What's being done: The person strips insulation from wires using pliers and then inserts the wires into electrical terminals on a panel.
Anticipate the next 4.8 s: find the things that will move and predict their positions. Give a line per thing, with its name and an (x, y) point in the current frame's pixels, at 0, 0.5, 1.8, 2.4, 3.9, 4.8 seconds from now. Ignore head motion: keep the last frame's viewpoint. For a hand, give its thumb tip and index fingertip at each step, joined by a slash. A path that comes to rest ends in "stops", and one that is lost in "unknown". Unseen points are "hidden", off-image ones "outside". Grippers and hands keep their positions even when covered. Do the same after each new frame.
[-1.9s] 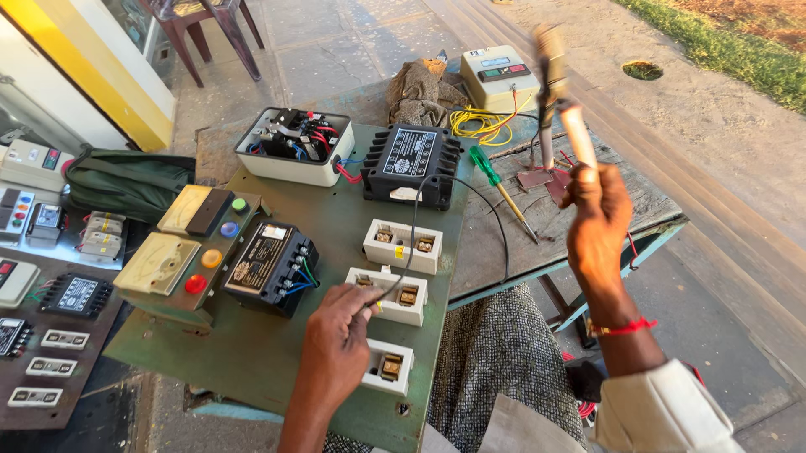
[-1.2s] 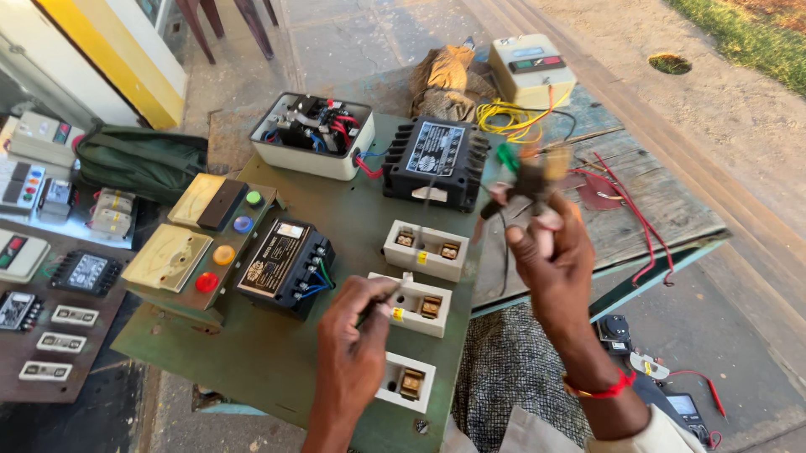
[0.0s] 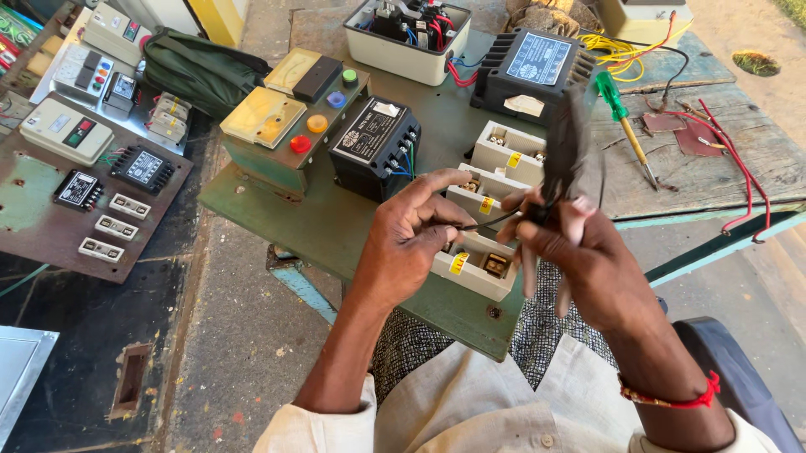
pliers with pink handles: (564, 195) (581, 154) (561, 161) (519, 210) (505, 188) (512, 193)
long black wire: (535, 201) (545, 159) (507, 127) (490, 121) (482, 95) (485, 60)
short black and green wire pair: (458, 229) (430, 214) (430, 194) (433, 194) (436, 194) (443, 193)
left hand: (451, 235)/(468, 175) (420, 227)/(437, 205) (437, 203)/(448, 195) (436, 204)/(452, 197) (443, 206)/(457, 194) (448, 206)/(461, 196)
right hand: (525, 226)/(510, 207) (539, 187)/(540, 173) (554, 232)/(525, 177) (561, 284)/(535, 236) (509, 236)/(522, 211) (520, 227)/(538, 187)

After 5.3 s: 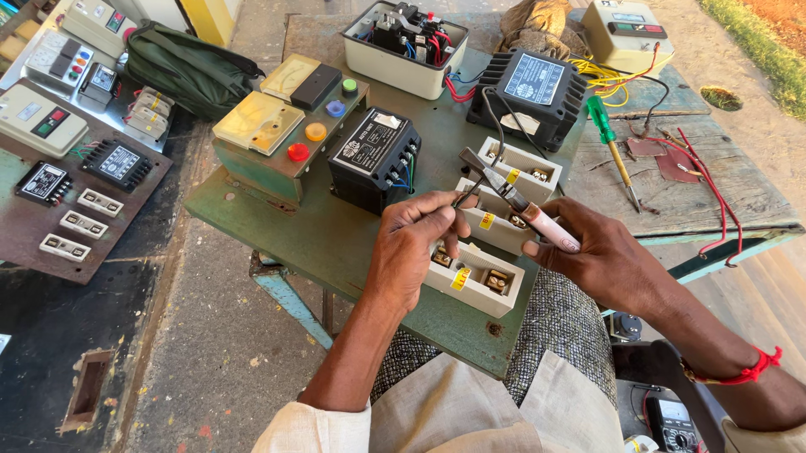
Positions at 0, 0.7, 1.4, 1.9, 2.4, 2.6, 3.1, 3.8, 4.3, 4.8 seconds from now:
pliers with pink handles: (519, 204) (517, 204) (518, 208) (518, 189) (553, 147) (548, 140) (598, 155) (592, 189) outside outside
long black wire: (501, 101) (494, 101) (501, 118) (522, 71) (555, 205) (566, 261) (633, 269) (646, 290) (671, 155) (660, 160)
short black and green wire pair: (456, 203) (451, 200) (457, 201) (460, 190) (440, 182) (437, 185) (447, 196) stops
left hand: (454, 209)/(476, 201) (453, 202)/(475, 195) (451, 210)/(476, 186) (456, 195)/(481, 182) (440, 198)/(455, 184) (439, 200)/(453, 181) (446, 211)/(458, 196) stops
right hand: (526, 248)/(535, 221) (541, 254)/(525, 215) (528, 251)/(519, 214) (525, 236)/(547, 208) (559, 158)/(557, 185) (561, 163)/(557, 191) (586, 200)/(581, 177) (596, 215)/(599, 182) outside unknown

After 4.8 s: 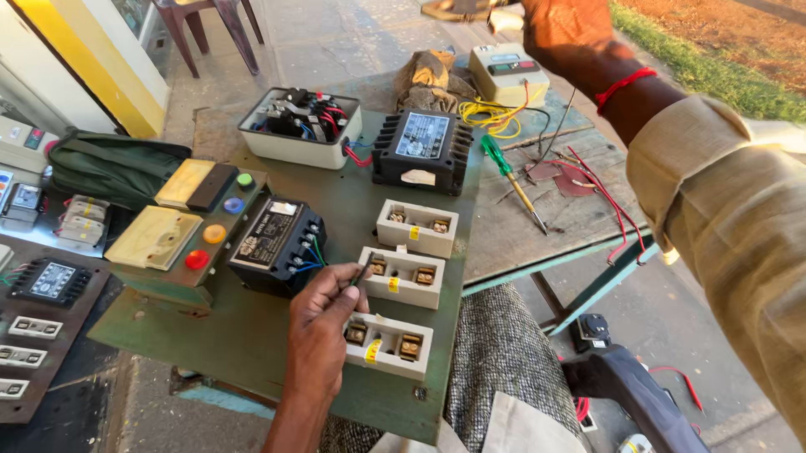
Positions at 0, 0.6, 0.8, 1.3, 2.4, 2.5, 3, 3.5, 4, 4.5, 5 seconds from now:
pliers with pink handles: (517, 51) (516, 71) (487, 169) (417, 308) (399, 319) (402, 318) (402, 318) (416, 304) (406, 312) (409, 319) (391, 314)
long black wire: (540, 204) (530, 213) (515, 244) stops
short black and green wire pair: (356, 277) (341, 286) (342, 279) (345, 306) (338, 314) (339, 315) (336, 313) (340, 307) (341, 311) (347, 330) (334, 305)
left hand: (357, 291)/(368, 273) (353, 291)/(360, 278) (347, 294)/(351, 283) (350, 316)/(353, 299) (350, 316)/(355, 321) (351, 315)/(350, 323) (353, 312)/(354, 310) (351, 309)/(356, 298) (360, 311)/(364, 301) (353, 318)/(349, 323) (352, 303)/(352, 299)

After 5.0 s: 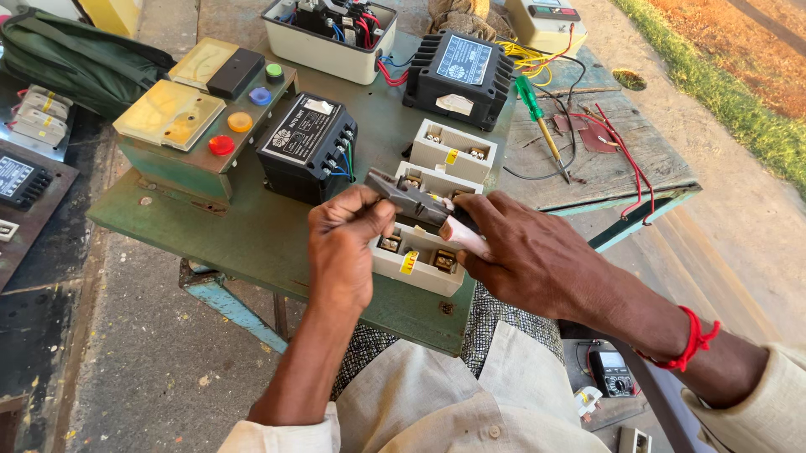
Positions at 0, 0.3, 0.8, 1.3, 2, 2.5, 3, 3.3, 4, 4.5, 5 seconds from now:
pliers with pink handles: (438, 218) (433, 220) (439, 221) (399, 189) (452, 259) (420, 285) (540, 213) (526, 180) (449, 195) (415, 196) (409, 197)
short black and green wire pair: (374, 205) (376, 204) (379, 212) (381, 215) (384, 217) (334, 169) (365, 205) (355, 192) (363, 186) (376, 193) (370, 191)
left hand: (393, 205)/(395, 200) (391, 206)/(394, 205) (399, 205)/(394, 217) (399, 212)/(385, 203) (400, 205)/(390, 213) (362, 167)/(362, 180) (368, 217)/(367, 206) (359, 203)/(370, 203) (365, 189)/(373, 192) (375, 197)/(379, 194) (370, 194)/(374, 194)
right hand: (464, 259)/(458, 206) (461, 263)/(451, 215) (435, 248)/(444, 228) (374, 209)/(374, 177) (359, 290)/(386, 274) (380, 351)/(359, 333) (547, 114)/(528, 133) (551, 125)/(512, 146) (481, 234)/(463, 175) (452, 225)/(449, 191) (442, 235)/(439, 207)

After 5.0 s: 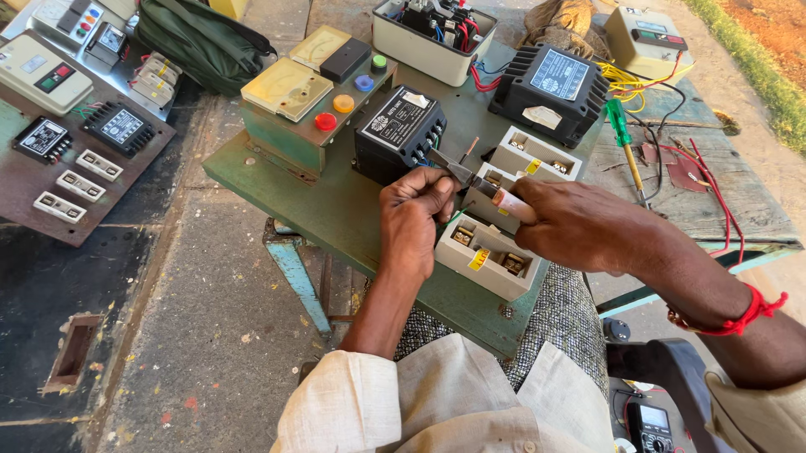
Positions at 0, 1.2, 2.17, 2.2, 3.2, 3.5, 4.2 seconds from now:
pliers with pink handles: (491, 191) (467, 183) (471, 388) (475, 380) (553, 202) (526, 207) (500, 204)
short black and green wire pair: (453, 180) (447, 206) (457, 195) (456, 167) (456, 181) (456, 182) (450, 196)
left hand: (452, 183)/(458, 183) (481, 216)/(475, 187) (471, 212)/(470, 210) (467, 209)/(467, 207) (462, 196)/(469, 191) (464, 195)/(464, 186) (471, 198)/(470, 196)
right hand: (519, 233)/(518, 206) (456, 207)/(448, 170) (440, 311)/(450, 281) (454, 293)/(464, 261) (547, 245)/(542, 231) (533, 249)/(531, 198) (497, 241)/(505, 208)

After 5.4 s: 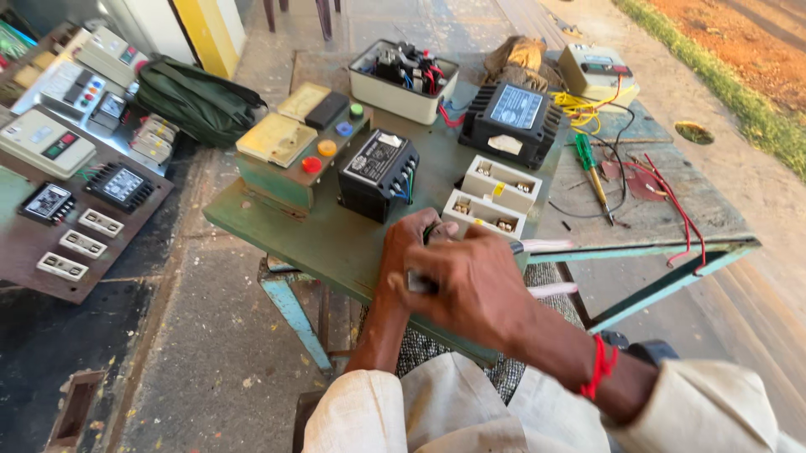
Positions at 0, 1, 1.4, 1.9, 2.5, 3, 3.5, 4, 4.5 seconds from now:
pliers with pink handles: (479, 271) (544, 254) (535, 230) (487, 232) (485, 232) (459, 223) (453, 227) (447, 232) (442, 228)
short black and green wire pair: (429, 232) (423, 215) (415, 209) (414, 214) (410, 216) (412, 219) (408, 218) (399, 218) (398, 218)
left hand: (451, 225)/(440, 227) (423, 231)/(426, 224) (417, 228)/(411, 222) (415, 229)/(405, 225) (412, 230)/(408, 220) (416, 230)/(411, 224) (418, 228)/(412, 221) (415, 224)/(416, 223) (414, 221)/(412, 225)
right hand: (396, 279)/(417, 277) (542, 225)/(524, 226) (523, 268)/(515, 248) (510, 260)/(509, 232) (490, 266)/(493, 254) (478, 254)/(496, 249) (471, 268)/(474, 249) (473, 263)/(478, 245) (433, 265)/(459, 237)

